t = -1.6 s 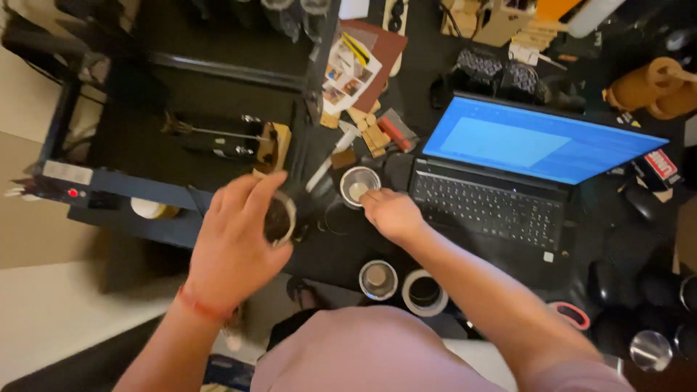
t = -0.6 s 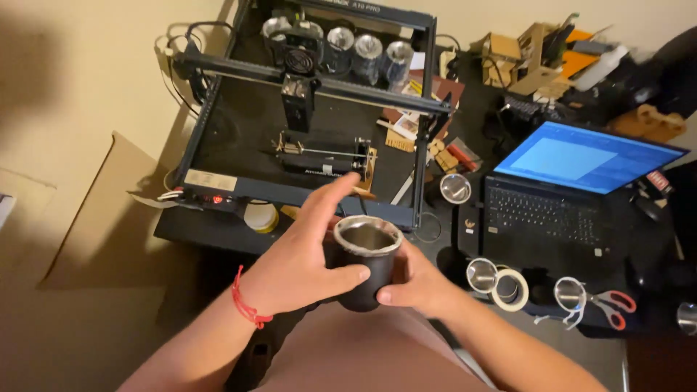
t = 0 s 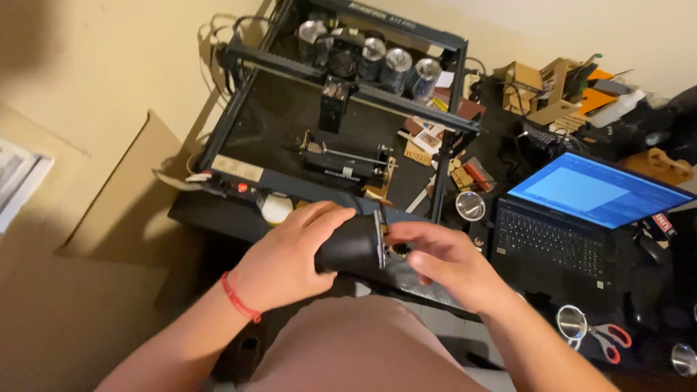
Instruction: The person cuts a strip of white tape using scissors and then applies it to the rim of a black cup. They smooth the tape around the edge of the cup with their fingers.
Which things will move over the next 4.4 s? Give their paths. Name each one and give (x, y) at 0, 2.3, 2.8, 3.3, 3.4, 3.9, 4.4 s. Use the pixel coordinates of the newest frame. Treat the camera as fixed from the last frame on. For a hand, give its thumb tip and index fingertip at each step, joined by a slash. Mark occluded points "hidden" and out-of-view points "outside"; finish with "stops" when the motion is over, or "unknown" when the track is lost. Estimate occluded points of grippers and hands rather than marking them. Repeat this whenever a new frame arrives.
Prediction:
black cup with steel rim: (352, 244) (342, 145) stops
right hand: (406, 255)/(391, 230) (402, 153)/(401, 150) (362, 160)/(357, 153) (407, 170)/(399, 166) (401, 181)/(395, 168) (396, 182)/(395, 168) (442, 215)/(430, 209)

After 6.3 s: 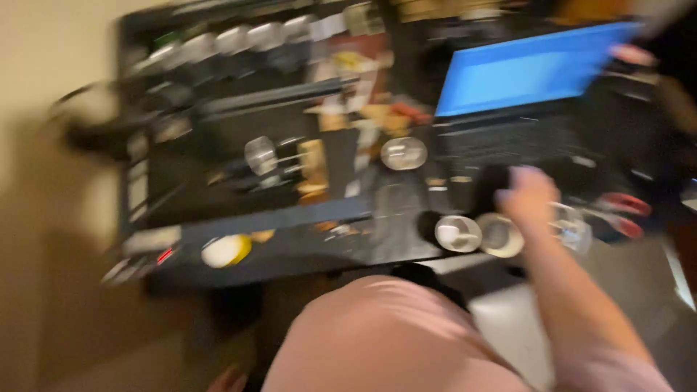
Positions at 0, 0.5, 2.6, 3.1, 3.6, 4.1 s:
left hand: (247, 380)/(239, 370) outside/(247, 391) unknown
right hand: (506, 194)/(507, 179) (553, 241)/(543, 223) (593, 302)/(587, 295) (600, 276)/(594, 277) (573, 259)/(566, 253) (584, 262)/(575, 257)

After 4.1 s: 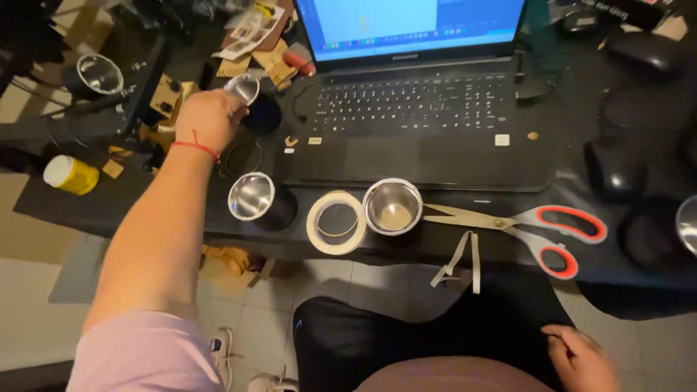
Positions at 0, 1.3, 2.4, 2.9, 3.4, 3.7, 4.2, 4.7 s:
thin wooden ring: hidden (261, 96) (390, 207) (390, 206) (392, 208) (389, 207) (394, 206) (392, 201)
left hand: (244, 111)/(237, 113) (239, 114)/(256, 117) (372, 236)/(378, 224) (377, 233)/(380, 224) (382, 229)/(383, 226) (378, 226)/(379, 228) (365, 217)/(369, 230) (368, 223)/(372, 232)
right hand: (554, 342)/(545, 329) (540, 323)/(530, 314) (422, 218)/(422, 194) (422, 220)/(420, 197) (422, 208)/(424, 184) (419, 209)/(419, 187) (424, 211)/(427, 176) (422, 210)/(424, 181)

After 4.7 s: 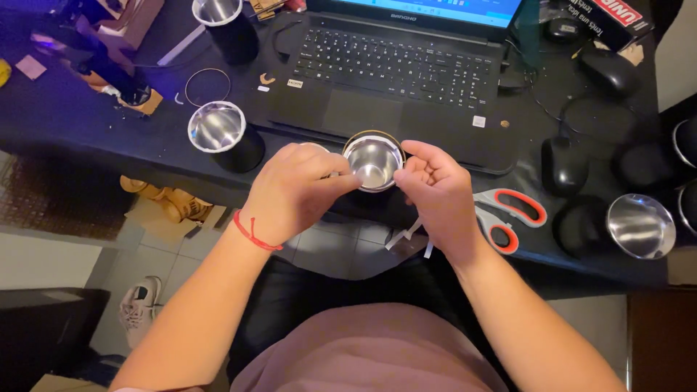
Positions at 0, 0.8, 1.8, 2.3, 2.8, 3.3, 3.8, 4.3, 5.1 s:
thin wooden ring: (374, 159) (373, 162) (240, 154) (179, 150) (170, 151) (182, 145) stops
left hand: (346, 177)/(349, 187) (346, 154)/(348, 150) (240, 157)/(239, 142) (162, 163)/(167, 158) (143, 166)/(155, 164) (164, 196)/(167, 186) (294, 234)/(304, 238) (295, 226)/(301, 225) (347, 135)/(355, 138)
right hand: (399, 174)/(404, 146) (396, 176)/(404, 149) (424, 216)/(429, 177) (455, 248)/(452, 240) (470, 266)/(467, 254) (508, 256)/(502, 251) (451, 261)/(444, 251) (450, 269)/(445, 257) (416, 198)/(412, 177)

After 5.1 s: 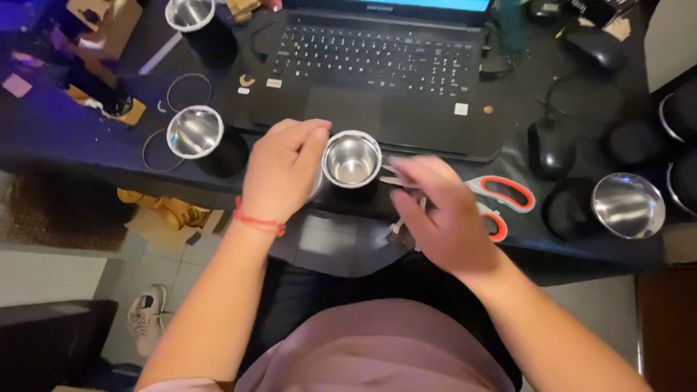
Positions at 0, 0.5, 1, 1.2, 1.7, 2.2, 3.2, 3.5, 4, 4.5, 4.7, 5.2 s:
black cup with white-taped rim: (352, 164) (351, 162) (354, 162) (354, 159) (329, 224) (355, 331) outside outside outside outside outside outside
strip of white tape: (400, 224) (400, 224) (400, 224) (400, 224) (421, 221) (421, 308) outside (461, 383) outside (573, 344) (453, 304) (428, 261)
left hand: (323, 128)/(333, 131) (349, 134)/(355, 127) (367, 193)/(330, 121) (378, 189)/(339, 120) (349, 245)/(331, 191) (360, 338)/(362, 295) outside outside/(401, 384) outside outside/(388, 385) outside/(388, 380) outside/(377, 362)
right hand: (397, 188)/(392, 166) (363, 135)/(361, 136) (418, 157)/(410, 151) (446, 228)/(436, 223) (418, 230)/(410, 231) (441, 332)/(440, 333) outside (533, 383)/outside (606, 365)/outside (632, 359)/(670, 305) (476, 281)/(483, 248) (436, 255)/(442, 237)

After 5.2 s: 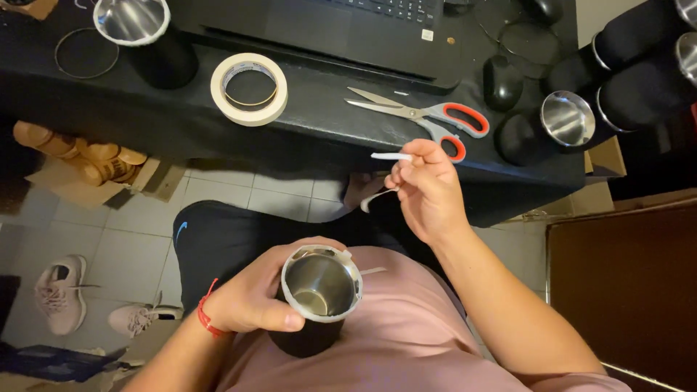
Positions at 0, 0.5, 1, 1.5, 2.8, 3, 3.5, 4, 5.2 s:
black cup with white-taped rim: (316, 297) (315, 301) (317, 294) (314, 294) (313, 295) (314, 296) (313, 292) (312, 290) (327, 281)
strip of white tape: (394, 169) (403, 182) (387, 181) (387, 173) (386, 166) (385, 165) (382, 153) (384, 144) (429, 221)
left hand: (301, 322)/(347, 259) (298, 332)/(345, 238) (301, 319)/(353, 241) (299, 322)/(348, 240) (299, 318)/(349, 244) (300, 318)/(349, 245) (295, 312)/(347, 244) (295, 309)/(346, 244) (321, 289)/(345, 237)
right hand: (400, 170)/(406, 150) (399, 194)/(399, 167) (393, 165)/(409, 162) (402, 153)/(411, 148) (419, 146)/(402, 136) (421, 142)/(402, 134) (420, 138)/(411, 118) (412, 142)/(404, 121) (440, 245)/(468, 217)

